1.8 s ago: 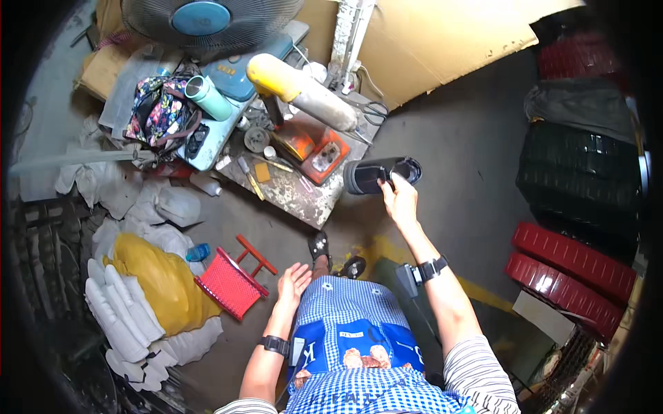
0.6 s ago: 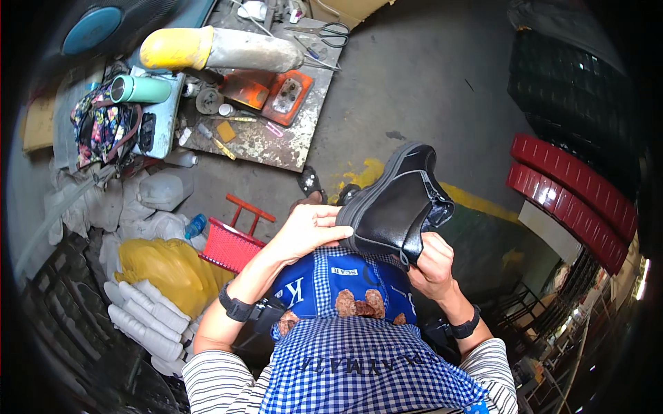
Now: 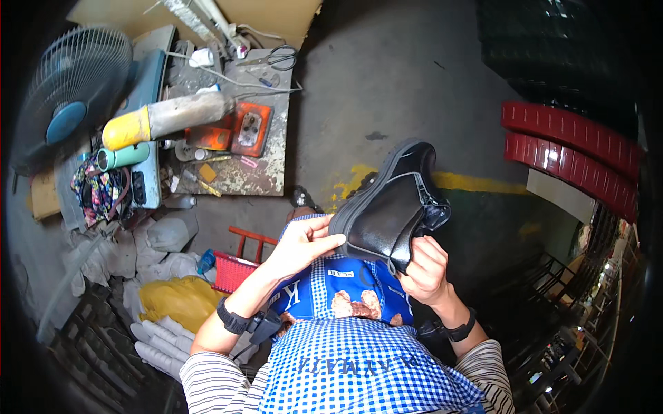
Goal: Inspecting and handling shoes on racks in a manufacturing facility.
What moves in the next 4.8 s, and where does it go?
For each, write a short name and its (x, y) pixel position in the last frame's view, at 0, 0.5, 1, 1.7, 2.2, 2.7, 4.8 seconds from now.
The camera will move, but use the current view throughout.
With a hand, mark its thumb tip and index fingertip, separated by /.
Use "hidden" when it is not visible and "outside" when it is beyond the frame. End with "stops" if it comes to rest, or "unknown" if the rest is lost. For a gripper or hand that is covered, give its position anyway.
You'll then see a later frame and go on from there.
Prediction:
black leather shoe: (390, 205) (490, 179) (505, 147) (508, 23) outside outside hidden
left hand: (344, 238)/(346, 222) (462, 201)/(453, 186) (479, 137)/(471, 137) (495, 8)/(479, 6) outside outside unknown
right hand: (401, 270)/(407, 263) (489, 233)/(494, 231) (508, 185)/(511, 182) (554, 27)/(544, 22) (545, 3)/(538, 0) unknown

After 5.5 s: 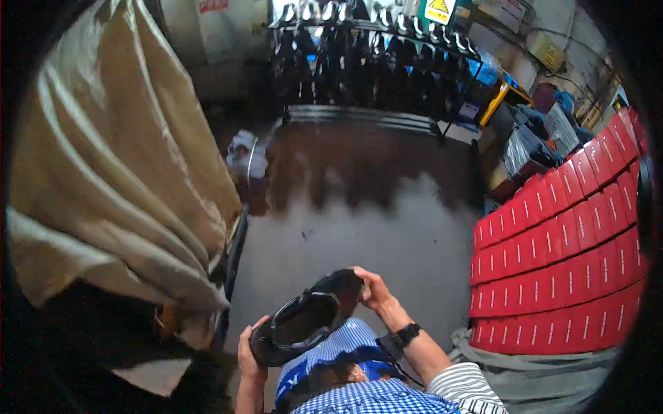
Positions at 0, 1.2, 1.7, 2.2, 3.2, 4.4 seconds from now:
black leather shoe: (307, 317) (376, 3) (376, 1) (368, 5) stops
left hand: (246, 328)/(266, 317) (247, 180)/(248, 187) (284, 160)/(285, 169) (282, 155)/(282, 163) (283, 140)/(283, 149) (296, 144)/(299, 148)
right hand: (357, 270)/(345, 269) (386, 18)/(390, 23) (383, 16)/(391, 20) (374, 18)/(387, 19) (365, 19)/(381, 18) (366, 19)/(379, 18)

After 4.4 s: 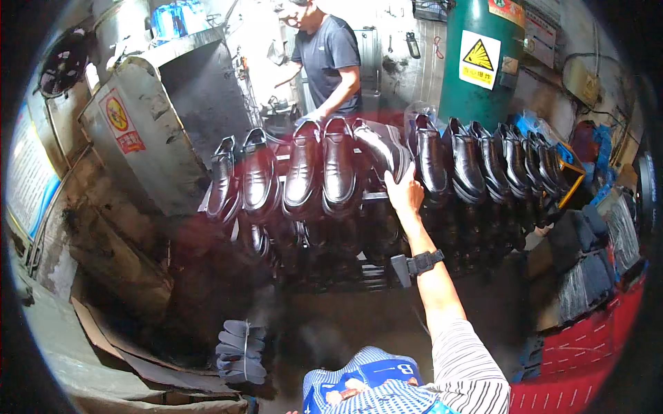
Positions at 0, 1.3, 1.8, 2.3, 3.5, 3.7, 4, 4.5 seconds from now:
left hand: (290, 412)/(295, 411) outside outside outside (271, 311)/(274, 308) (289, 291)/(293, 288) (290, 261)/(291, 255) (220, 175)/(216, 162)
right hand: (386, 174)/(415, 162) (397, 181)/(419, 174) (406, 203)/(422, 193) (478, 384)/(496, 387) (294, 270)/(269, 274) (356, 223)/(339, 237) (369, 176)/(402, 196) (415, 170)/(407, 175)

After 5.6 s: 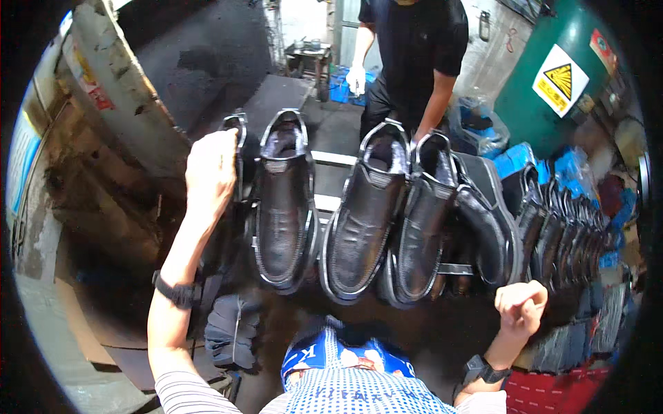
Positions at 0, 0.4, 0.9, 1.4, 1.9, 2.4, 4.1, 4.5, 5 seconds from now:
left hand: (232, 147)/(235, 140) (385, 293)/(401, 272) (417, 303)/(427, 280) (418, 302)/(426, 280) (416, 302)/(425, 279) (406, 308)/(423, 284) (506, 301)/(519, 283) stops
right hand: (530, 306)/(515, 306) (471, 256)/(461, 244) (430, 217)/(428, 219) (411, 228)/(424, 232) (440, 286)/(448, 299) (489, 300)/(490, 323) (529, 232)/(524, 227) (517, 240)/(519, 245) (529, 249)/(534, 256)

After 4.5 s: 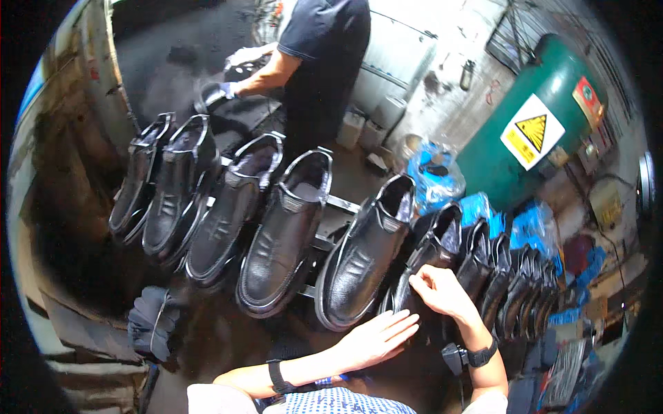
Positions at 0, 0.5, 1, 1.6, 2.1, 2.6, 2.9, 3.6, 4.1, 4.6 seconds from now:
left hand: (401, 346)/(415, 325) (399, 345)/(417, 323) (400, 348)/(418, 326) (297, 301)/(297, 284) (377, 339)/(381, 333) (370, 326)/(370, 302) (358, 316)/(359, 297) (338, 363)/(331, 356) (322, 367)/(316, 361) (319, 363)/(315, 358)
right hand: (417, 278)/(421, 284) (432, 291)/(438, 300) (445, 319)/(452, 329) (482, 347)/(486, 357) (477, 370)/(481, 377) (465, 369)/(467, 377) (459, 367)/(462, 376) (452, 360)/(454, 371) (436, 353)/(441, 363) (429, 349)/(435, 360)

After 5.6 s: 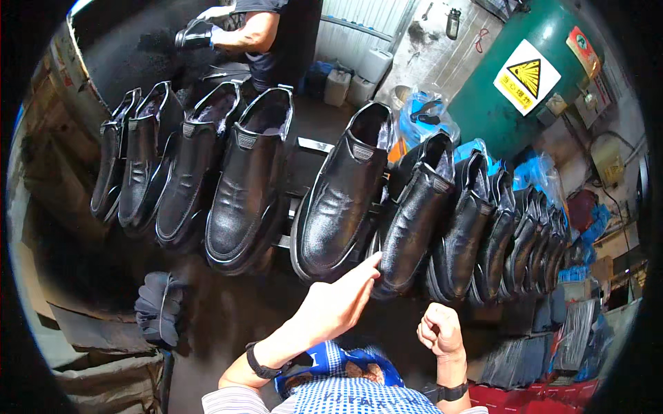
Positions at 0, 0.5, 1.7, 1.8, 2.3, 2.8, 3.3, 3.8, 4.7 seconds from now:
left hand: (365, 285)/(378, 259) (327, 252)/(333, 238) (418, 331)/(421, 331) (437, 335)/(440, 333) (454, 340)/(458, 338) (397, 340)/(395, 342) (303, 369)/(311, 371) (325, 362)/(331, 362) (311, 404)/(315, 401)
right hand: (430, 312)/(435, 327) (428, 313)/(431, 328) (499, 323)/(498, 335) (510, 321)/(509, 334) (537, 302)/(534, 316) (552, 291)/(547, 303) (556, 303)/(551, 313) (512, 318)/(512, 329) (405, 347)/(398, 345)

